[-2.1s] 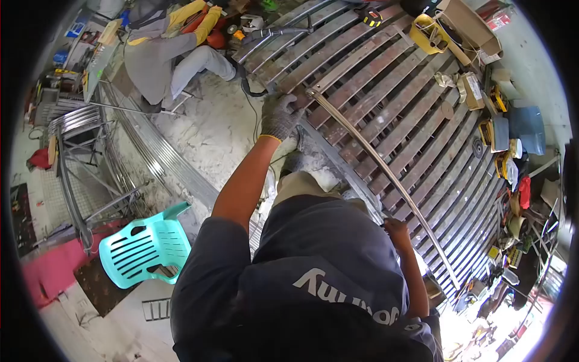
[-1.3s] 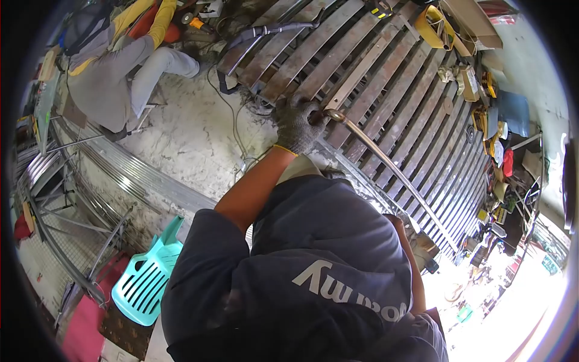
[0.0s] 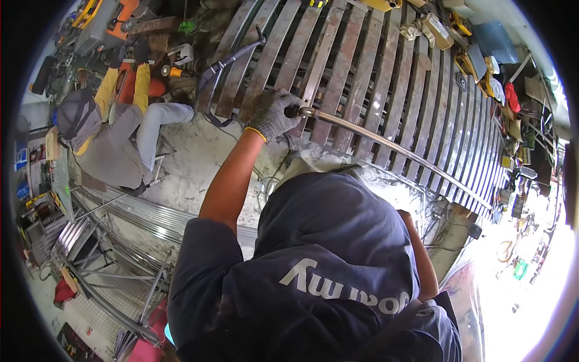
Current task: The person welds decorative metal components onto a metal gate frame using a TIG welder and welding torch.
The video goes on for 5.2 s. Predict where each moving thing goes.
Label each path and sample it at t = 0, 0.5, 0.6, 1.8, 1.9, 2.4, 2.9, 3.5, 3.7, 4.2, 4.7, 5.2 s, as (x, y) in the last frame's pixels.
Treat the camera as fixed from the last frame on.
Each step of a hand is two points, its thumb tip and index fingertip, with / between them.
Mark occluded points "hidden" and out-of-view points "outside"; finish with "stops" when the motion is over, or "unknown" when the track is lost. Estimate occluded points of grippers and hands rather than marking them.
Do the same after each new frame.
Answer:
long steel tube with bent ends: (409, 154) (409, 154) (409, 154) (409, 154) (409, 154) (409, 154) (409, 154) (417, 160) (422, 160) (429, 163) (435, 166) (441, 171)
left hand: (298, 115)/(300, 104) (300, 116)/(300, 107) (299, 115)/(300, 107) (430, 208)/(439, 203) (445, 221)/(452, 217) (485, 219)/(489, 217) (486, 199)/(493, 198) (482, 199)/(485, 202) stops
right hand: (389, 216)/(392, 212) (390, 219)/(393, 218) (390, 217)/(393, 214) (399, 247)/(399, 245) (400, 258)/(400, 258) (433, 261)/(431, 260) (477, 228)/(481, 225) (480, 216)/(484, 212) stops

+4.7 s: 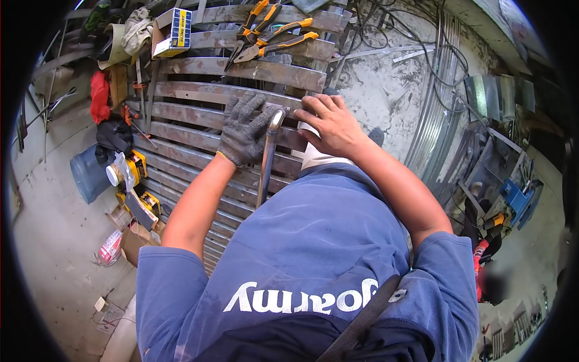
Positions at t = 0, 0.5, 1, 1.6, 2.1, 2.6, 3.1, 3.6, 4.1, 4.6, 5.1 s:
left hand: (271, 133)/(273, 109) (271, 133)/(274, 111) (277, 125)/(272, 98) (283, 118)/(284, 99) (283, 118)/(283, 102) (286, 120)/(284, 102) (287, 119)/(286, 102) (286, 118)/(285, 103) (270, 119)/(266, 91) (255, 114)/(252, 92) (227, 253)/(212, 254)
right hand: (304, 133)/(297, 111) (304, 134)/(295, 112) (319, 95)/(310, 75) (323, 101)/(312, 74) (329, 106)/(331, 70) (332, 106)/(336, 68) (332, 107)/(339, 68) (332, 107)/(338, 69) (343, 105)/(348, 70) (367, 122)/(367, 103) (438, 140)/(439, 125)

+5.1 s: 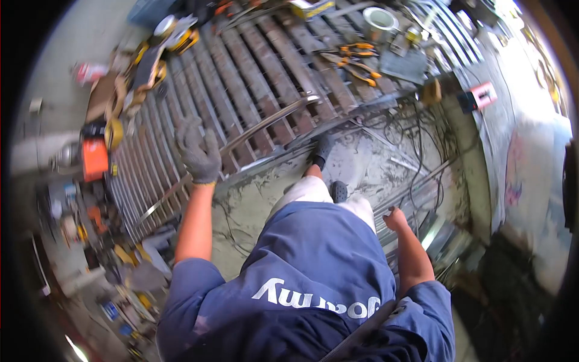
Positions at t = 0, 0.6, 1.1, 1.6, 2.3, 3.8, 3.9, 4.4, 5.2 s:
black TIG welding torch with cable: hidden hidden (121, 230) (121, 230) (130, 216) (82, 238) (87, 235) (106, 228) (125, 221)
long steel tube with bent ends: (223, 151) (223, 151) (223, 151) (223, 151) (223, 151) (223, 151) (223, 151) (210, 152) (201, 153)
left hand: (210, 130)/(201, 120) (240, 282)/(228, 276) (225, 312)/(216, 313) (207, 306)/(201, 308) (179, 291)/(177, 295) (138, 238)/(131, 232) (140, 235)/(133, 228) (142, 228)/(136, 221) (148, 229)/(137, 220)
right hand: (383, 216)/(390, 209) (335, 194)/(335, 179) (213, 253)/(207, 245) (137, 264)/(135, 254) (126, 216)/(131, 215) (80, 250)/(81, 235) (84, 248)/(84, 232) (101, 233)/(99, 227) (120, 221)/(121, 218)

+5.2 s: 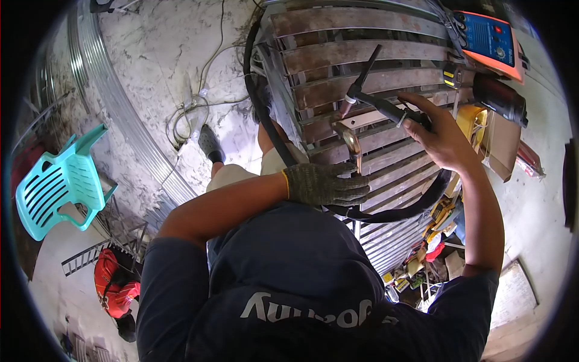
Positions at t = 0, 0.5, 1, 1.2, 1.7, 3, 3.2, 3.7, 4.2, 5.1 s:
black TIG welding torch with cable: (387, 109) (383, 111) (383, 110) (383, 110) (387, 105) (385, 330) outside outside outside outside
left hand: (330, 210)/(363, 198) (330, 211)/(365, 198) (330, 210)/(364, 198) (331, 209)/(364, 196) (337, 209)/(361, 200) (268, 212)/(295, 204) (251, 209)/(263, 184) (257, 114)/(268, 119) unknown
right hand: (406, 122)/(401, 96) (400, 124)/(395, 100) (400, 121)/(395, 96) (400, 121)/(396, 100) (405, 121)/(402, 95) (354, 315)/(376, 309) (323, 346)/(329, 339) outside outside outside

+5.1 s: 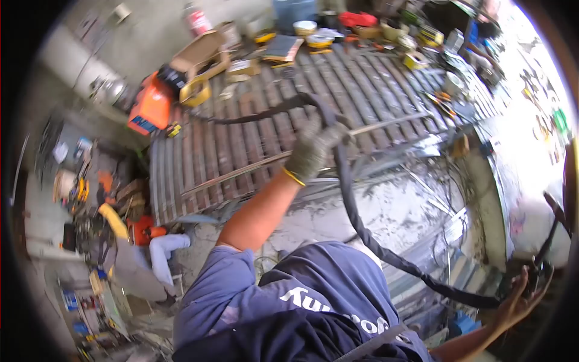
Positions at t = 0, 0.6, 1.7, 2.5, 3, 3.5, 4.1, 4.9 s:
black TIG welding torch with cable: (541, 253) (543, 179) (456, 132) (446, 129) (445, 128) (446, 126) (450, 137) (453, 130)
long steel tube with bent ends: (285, 156) (285, 156) (323, 157) (328, 157) (333, 154) (340, 148) (349, 141) (358, 134)
left hand: (341, 126)/(342, 120) (367, 68)/(366, 72) (417, 118)/(419, 112) stops
right hand: (529, 274)/(549, 269) (536, 193)/(550, 189) (460, 138)/(463, 135) (451, 134)/(451, 132) (451, 133)/(451, 131) (451, 133)/(451, 127) (455, 142)/(457, 140) (456, 137)/(458, 132)

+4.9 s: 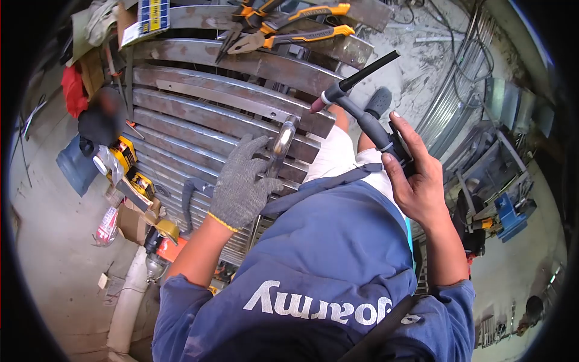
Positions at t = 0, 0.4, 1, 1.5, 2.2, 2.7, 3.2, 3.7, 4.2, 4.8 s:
black TIG welding torch with cable: (371, 127) (366, 127) (351, 120) (351, 121) (371, 117) (391, 117) (460, 213) (438, 298) (258, 248) (207, 223)
long steel tube with bent ends: (255, 226) (269, 196) (266, 209) (264, 212) (262, 212) (259, 210) (262, 163) (250, 209) stops
left hand: (275, 185)/(266, 164) (281, 178)/(265, 162) (280, 178)/(267, 163) (280, 178)/(265, 160) (280, 181)/(268, 160) (281, 182)/(273, 165) (282, 182)/(261, 165) (314, 247)/(286, 245) (315, 266)/(292, 267) (305, 272)/(287, 274)
right hand: (387, 155)/(394, 114) (388, 156)/(391, 113) (371, 145)/(370, 105) (369, 148)/(368, 107) (388, 148)/(395, 105) (409, 147)/(411, 108) (464, 254)/(486, 190) (468, 287)/(486, 346) unknown

